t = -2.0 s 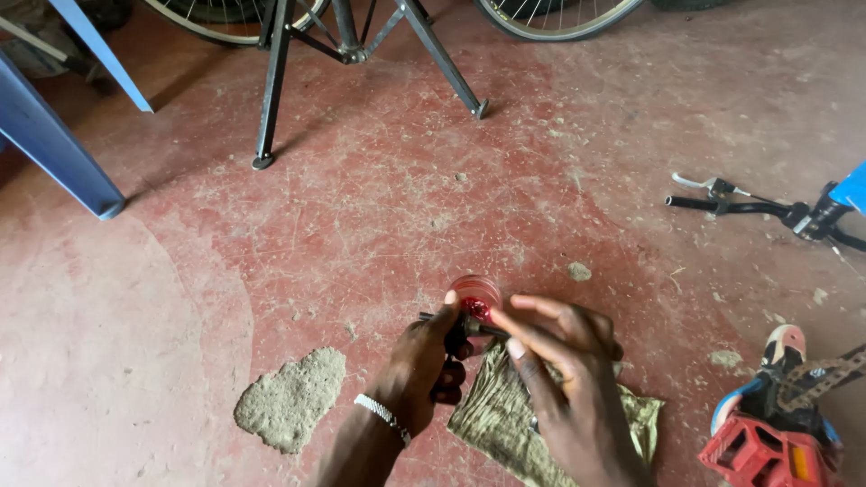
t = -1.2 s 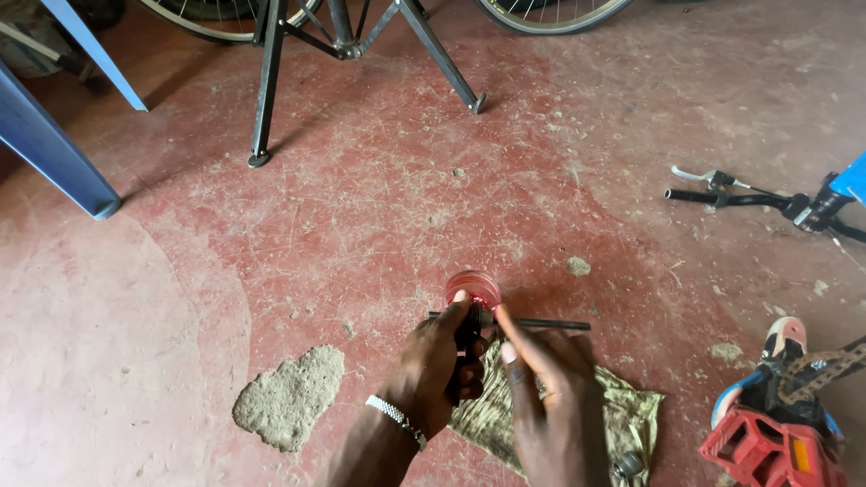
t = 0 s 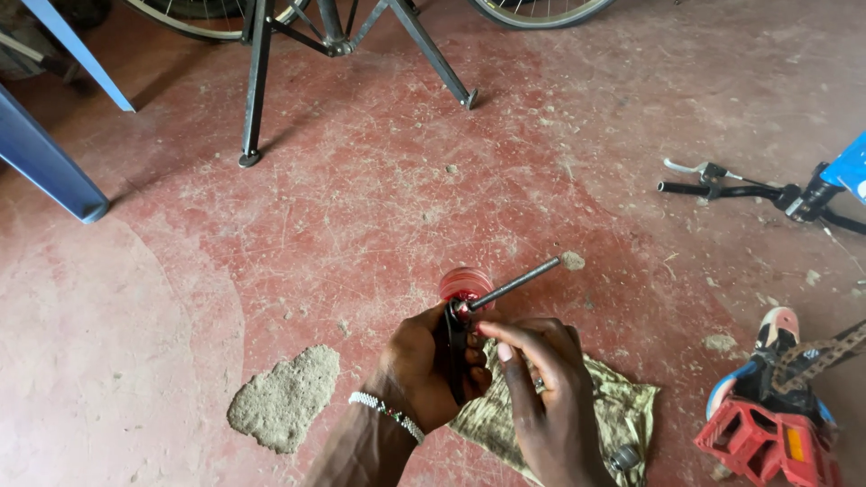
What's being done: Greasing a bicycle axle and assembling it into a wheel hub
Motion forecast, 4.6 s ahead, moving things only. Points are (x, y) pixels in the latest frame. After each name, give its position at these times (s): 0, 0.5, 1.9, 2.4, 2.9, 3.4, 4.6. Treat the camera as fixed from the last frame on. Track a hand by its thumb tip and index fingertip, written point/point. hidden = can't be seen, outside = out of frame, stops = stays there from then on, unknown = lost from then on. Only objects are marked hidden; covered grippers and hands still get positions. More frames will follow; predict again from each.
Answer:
steel axle with black brake arm: (480, 302) (478, 305) (489, 319) (465, 332) (470, 331) (467, 327) (450, 336)
left hand: (456, 304)/(475, 317) (462, 315)/(477, 328) (441, 294)/(491, 287) (440, 296)/(457, 341) (451, 299)/(483, 310) (455, 304)/(475, 320) (427, 302)/(435, 323)
right hand: (504, 346)/(480, 325) (507, 351)/(493, 316) (510, 352)/(474, 333) (538, 345)/(500, 312) (506, 344)/(482, 322) (500, 343)/(483, 313) (564, 324)/(545, 301)

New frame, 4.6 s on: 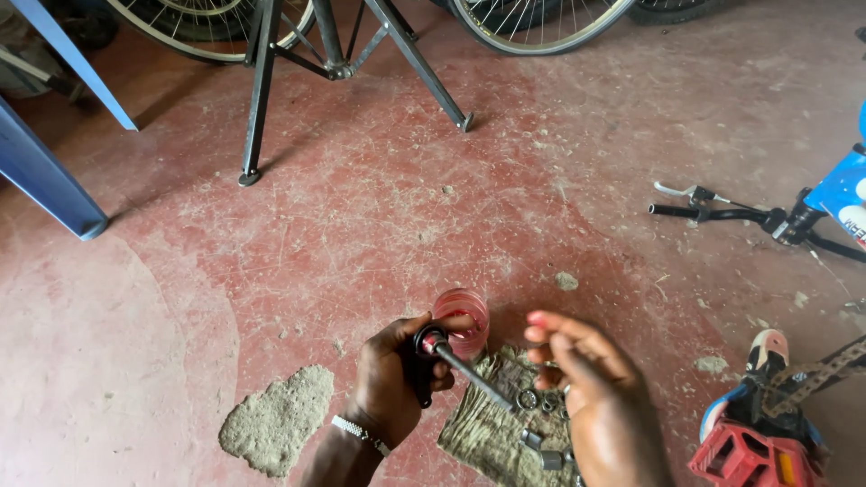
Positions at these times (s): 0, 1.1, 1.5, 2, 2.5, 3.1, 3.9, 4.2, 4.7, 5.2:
steel axle with black brake arm: (445, 354) (441, 360) (451, 357) (440, 368) (495, 369) (498, 372) (527, 374) (530, 376) (533, 371) (536, 377)
metal ball bearing ring: (528, 399) (528, 399) (528, 399) (528, 399) (527, 407) (595, 373) (509, 381) (513, 378) stops
left hand: (423, 320)/(431, 341) (437, 321)/(445, 349) (448, 317)/(461, 339) (439, 342)/(460, 341) (454, 348)/(477, 356) (453, 356)/(481, 360) (481, 353)/(509, 359) (483, 352)/(518, 355) (485, 351)/(524, 353) (492, 356)/(528, 354)
right hand: (557, 343)/(538, 320) (488, 362)/(456, 344) (499, 357)/(454, 332) (558, 382)/(569, 350) (520, 414)/(545, 369) (598, 373)/(606, 335) (520, 394)/(550, 344) (507, 388)/(564, 342) (503, 384)/(601, 348) (512, 381)/(598, 350)

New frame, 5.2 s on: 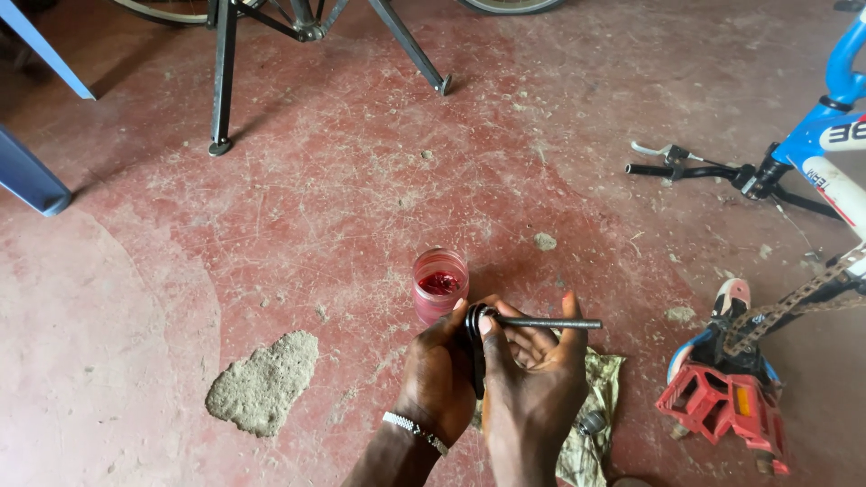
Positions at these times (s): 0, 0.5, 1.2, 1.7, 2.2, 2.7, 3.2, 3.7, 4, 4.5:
steel axle with black brake arm: (509, 321) (504, 312) (480, 307) (471, 298) (473, 272) (477, 276) (469, 273) (387, 275) (389, 274) (362, 323)
clear jar of red grease: (440, 283) (440, 283) (440, 283) (440, 283) (440, 283) (440, 283) (440, 283) (440, 283) (424, 274) (433, 309)
metal ball bearing ring: (487, 317) (482, 309) (470, 304) (463, 290) (457, 278) (462, 282) (452, 280) (377, 284) (380, 283) (362, 330)
left hand: (467, 303)/(501, 299) (461, 296)/(493, 295) (444, 277)/(477, 267) (457, 273)/(472, 311) (432, 274)/(452, 275) (440, 278)/(473, 271) (426, 276)/(450, 270) (365, 292)/(379, 269) (368, 291)/(377, 284) (331, 320)/(395, 313)
right hand: (485, 323)/(567, 291) (477, 322)/(558, 289) (543, 306)/(565, 248) (516, 304)/(536, 255) (520, 320)/(538, 261) (497, 319)/(477, 288) (487, 341)/(457, 293) (482, 308)/(437, 287) (478, 298)/(452, 248) (452, 350)/(450, 308)

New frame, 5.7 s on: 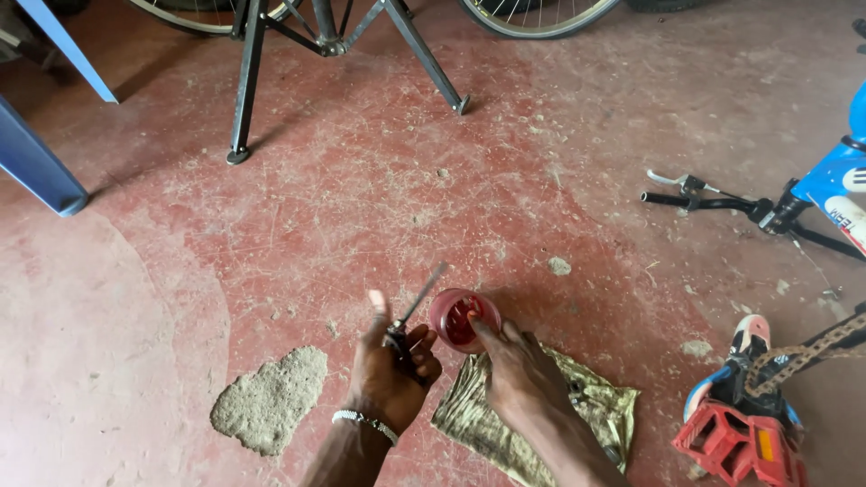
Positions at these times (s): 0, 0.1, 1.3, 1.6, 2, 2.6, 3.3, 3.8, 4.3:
steel axle with black brake arm: (405, 318) (412, 314) (412, 312) (408, 309) (370, 329) hidden hidden hidden hidden
clear jar of red grease: (464, 319) (458, 320) (426, 352) (425, 347) hidden hidden hidden hidden hidden
left hand: (385, 311)/(413, 324) (424, 327)/(425, 313) (406, 314)/(422, 356) (407, 312)/(423, 350) (338, 340)/(375, 340) unknown
right hand: (520, 381)/(479, 314) (518, 373)/(478, 310) (458, 382)/(465, 337) (455, 374)/(458, 343) (466, 371)/(469, 339) unknown

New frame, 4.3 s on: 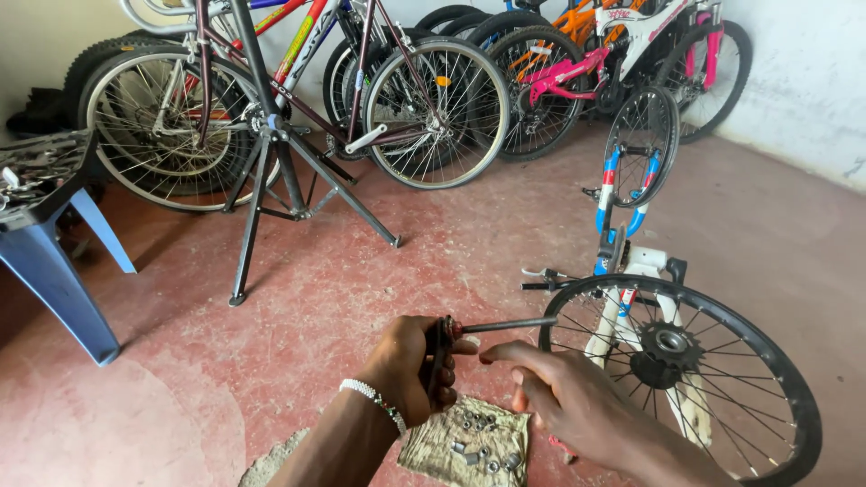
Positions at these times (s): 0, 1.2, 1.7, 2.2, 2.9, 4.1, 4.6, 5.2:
steel axle with black brake arm: (468, 329) (464, 305) (458, 298) (480, 313) (457, 295) (489, 288) (480, 292) (480, 295)
metal ball bearing ring: (453, 330) (461, 312) (457, 303) (473, 315) (455, 302) (472, 288) stops
left hand: (446, 328)/(470, 342) (464, 314)/(492, 342) (455, 305)/(494, 322) (469, 313)/(477, 332) (462, 311)/(468, 321) (440, 280)/(467, 264) (434, 283)/(476, 274) (442, 283)/(452, 305)
right hand: (519, 373)/(485, 366) (508, 338)/(478, 306) (506, 315)/(480, 297) (503, 328)/(472, 311) (490, 336)/(469, 299) (496, 318)/(460, 297) (536, 284)/(497, 272) (507, 304)/(478, 283)

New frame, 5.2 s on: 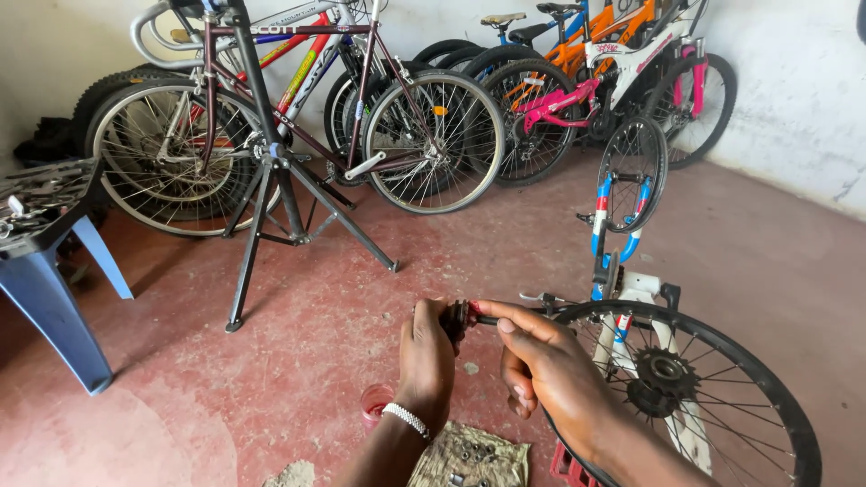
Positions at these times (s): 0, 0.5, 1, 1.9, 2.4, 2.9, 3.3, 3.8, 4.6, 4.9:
metal ball bearing ring: (467, 314) (460, 315) (467, 314) (454, 312) (469, 323) (469, 333) (463, 338) (461, 335) (450, 328) (451, 329)
left hand: (436, 306)/(446, 328) (434, 307)/(447, 330) (440, 305)/(457, 325) (442, 318)/(480, 308) (455, 329)/(483, 330) (466, 338)/(504, 347) (460, 347)/(487, 349) (454, 337)/(503, 348) (435, 341)/(462, 332) (433, 333)/(474, 338)
right hand: (500, 327)/(472, 306) (501, 329)/(470, 323) (504, 322)/(475, 305) (496, 348)/(464, 329) (496, 329)/(469, 315) (519, 351)/(463, 324) (542, 349)/(471, 354) (514, 329)/(483, 327) (491, 350)/(476, 340) (490, 334)/(470, 315)

